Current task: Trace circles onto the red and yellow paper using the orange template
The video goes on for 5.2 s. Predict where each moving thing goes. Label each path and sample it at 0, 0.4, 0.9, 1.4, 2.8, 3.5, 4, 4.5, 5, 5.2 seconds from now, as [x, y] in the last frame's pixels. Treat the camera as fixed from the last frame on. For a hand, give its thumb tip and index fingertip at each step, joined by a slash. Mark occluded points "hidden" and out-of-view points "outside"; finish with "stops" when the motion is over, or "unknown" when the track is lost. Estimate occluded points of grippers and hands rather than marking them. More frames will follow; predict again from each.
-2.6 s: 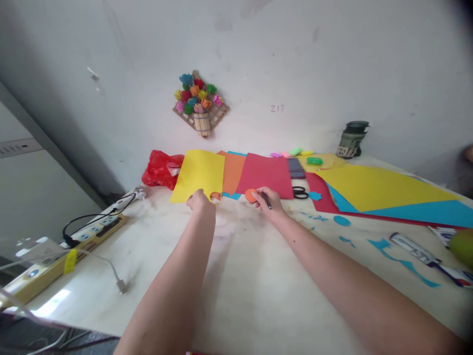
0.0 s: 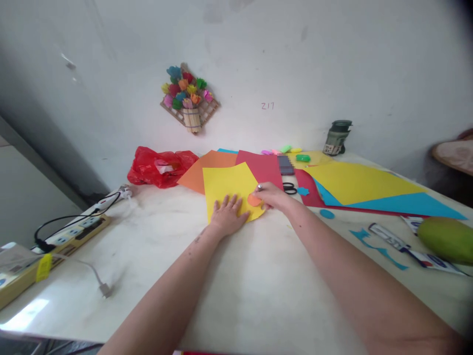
orange circle template: [254, 199] [253, 202] [254, 212] stops
black pencil: [259, 189] [259, 193] [260, 204] [262, 208] [267, 201] [267, 195] [268, 188] [277, 183] [278, 191] [277, 191]
right hand: [252, 196]/[256, 196] [252, 199]/[254, 201] [253, 207]/[253, 207] [254, 209]/[253, 205] [255, 202]/[257, 202] [256, 195]/[257, 201] [257, 187]/[255, 194] [257, 189]/[257, 191] [261, 193]/[262, 196] [260, 195]/[261, 196]

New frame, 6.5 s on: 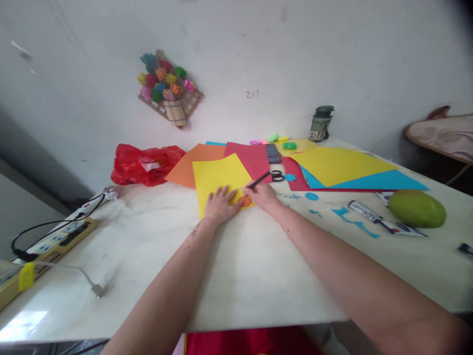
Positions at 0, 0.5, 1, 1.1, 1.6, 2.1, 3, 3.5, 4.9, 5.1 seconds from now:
black pencil: [258, 180] [259, 180] [258, 180] [258, 180] [259, 179] [260, 179] [261, 177] [256, 175] [249, 174] [249, 174]

